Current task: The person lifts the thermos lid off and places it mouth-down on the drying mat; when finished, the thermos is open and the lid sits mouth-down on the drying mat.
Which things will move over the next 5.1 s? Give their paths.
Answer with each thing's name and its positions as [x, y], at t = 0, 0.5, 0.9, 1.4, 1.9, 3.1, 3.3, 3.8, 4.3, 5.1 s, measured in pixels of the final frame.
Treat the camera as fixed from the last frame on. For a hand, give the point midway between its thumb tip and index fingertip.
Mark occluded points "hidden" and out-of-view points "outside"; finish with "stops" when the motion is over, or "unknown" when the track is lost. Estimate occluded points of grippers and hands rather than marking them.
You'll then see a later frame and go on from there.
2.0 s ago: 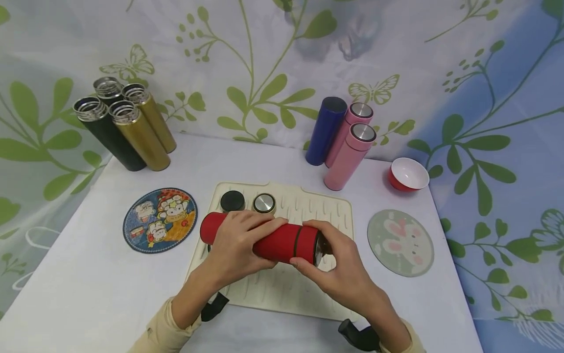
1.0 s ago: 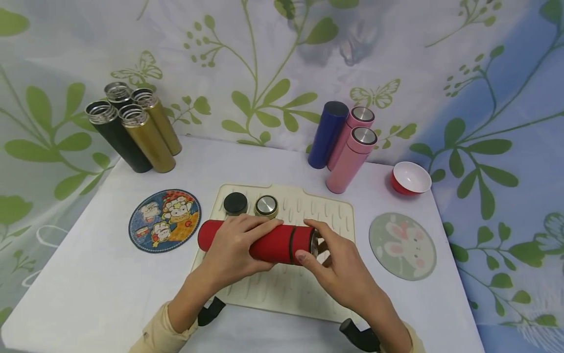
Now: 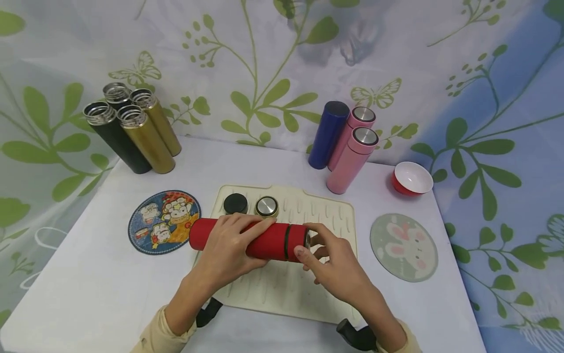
red thermos body: [239, 238] [238, 240] [239, 240] [236, 235] [235, 225] [227, 227] [226, 227] [215, 214] [201, 189] [189, 157]
red thermos lid: [298, 243] [296, 245] [298, 246] [309, 236] [306, 225] [296, 210] stops
left hand: [276, 242] [274, 243] [275, 244] [264, 236] [249, 227] [238, 227] [237, 227] [226, 215] [211, 190] [191, 146]
right hand: [299, 239] [297, 249] [297, 235] [305, 236] [303, 222] [297, 210] [300, 210] [324, 231] [338, 258] [337, 265]

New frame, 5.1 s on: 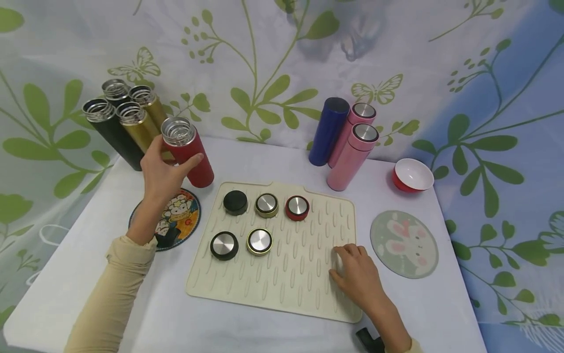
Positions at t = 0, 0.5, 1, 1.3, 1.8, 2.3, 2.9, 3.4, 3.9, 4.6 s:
red thermos body: [189, 154] [186, 136] [182, 127] stops
left hand: [190, 143] [184, 123] [178, 113] [175, 111] [173, 106] [172, 108] [170, 111] [191, 133] [267, 143] [305, 139]

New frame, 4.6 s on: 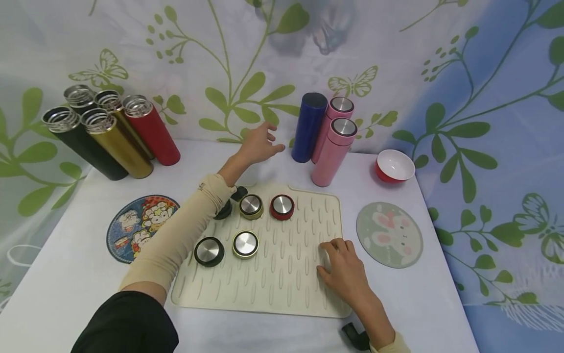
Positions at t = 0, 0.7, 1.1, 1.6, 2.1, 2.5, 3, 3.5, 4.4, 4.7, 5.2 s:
blue thermos body: [307, 132] [306, 134] [304, 136] [279, 140] [254, 162] [245, 191] [234, 218] [222, 236] [223, 253] [224, 253] [227, 260]
blue thermos lid: [314, 103] [313, 103] [309, 107] [270, 109] [240, 108] [251, 149] [268, 209] [277, 233] [278, 250] [280, 252] [277, 263]
left hand: [285, 137] [311, 121] [309, 122] [281, 125] [254, 132] [254, 171] [254, 217] [260, 236] [262, 254] [264, 254] [265, 261]
right hand: [324, 257] [324, 257] [324, 258] [326, 257] [325, 257] [325, 256] [316, 248] [288, 239] [276, 246] [279, 248] [276, 262]

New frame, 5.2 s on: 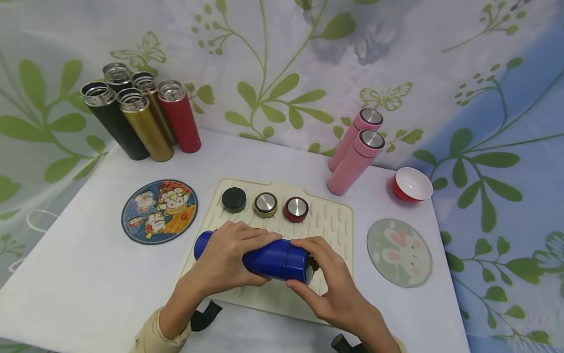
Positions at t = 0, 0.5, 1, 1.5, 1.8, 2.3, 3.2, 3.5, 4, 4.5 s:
blue thermos body: [243, 254] [239, 244] [242, 250] [241, 249] [242, 249] [241, 249] [238, 250] [238, 250] [237, 249] [233, 230]
blue thermos lid: [299, 265] [297, 250] [298, 262] [299, 256] [298, 260] [298, 256] [296, 255] [294, 256] [300, 255] [298, 249]
left hand: [280, 261] [276, 251] [278, 259] [279, 256] [278, 258] [278, 256] [275, 256] [275, 257] [264, 251] [245, 233]
right hand: [293, 263] [294, 247] [292, 261] [293, 252] [290, 259] [293, 248] [290, 247] [288, 255] [294, 256] [296, 250]

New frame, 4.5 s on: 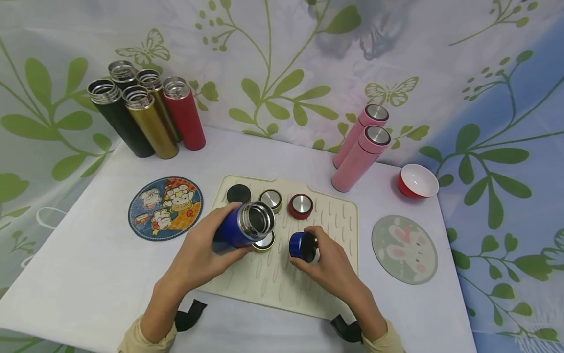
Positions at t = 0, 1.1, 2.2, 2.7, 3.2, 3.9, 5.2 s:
blue thermos body: [238, 227] [221, 216] [183, 158] [178, 134] stops
blue thermos lid: [303, 246] [293, 241] stops
left hand: [250, 230] [231, 218] [185, 148] [176, 125] [175, 121] [171, 120] [284, 151]
right hand: [301, 247] [293, 242] [337, 266] stops

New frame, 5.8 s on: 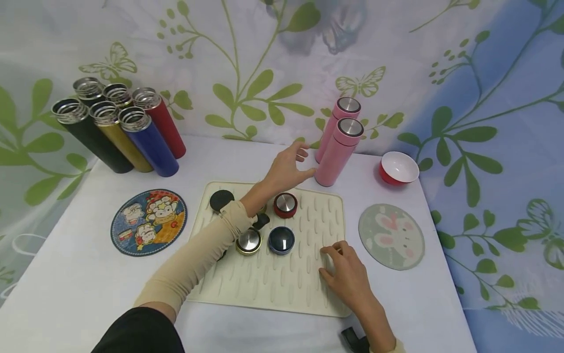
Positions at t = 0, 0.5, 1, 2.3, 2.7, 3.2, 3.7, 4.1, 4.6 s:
pink thermos body: [335, 159] [337, 158] [335, 162] [279, 188] [256, 223] [252, 234] [248, 238] [244, 246] [241, 243]
pink thermos lid: [349, 131] [349, 131] [347, 137] [302, 169] [310, 223] [308, 242] [306, 248] [297, 258] [299, 253]
left hand: [317, 157] [341, 149] [343, 151] [294, 188] [290, 226] [286, 239] [282, 244] [277, 253] [275, 248]
right hand: [326, 262] [326, 263] [326, 263] [326, 259] [318, 249] [303, 246] [298, 250] [290, 258] [296, 249]

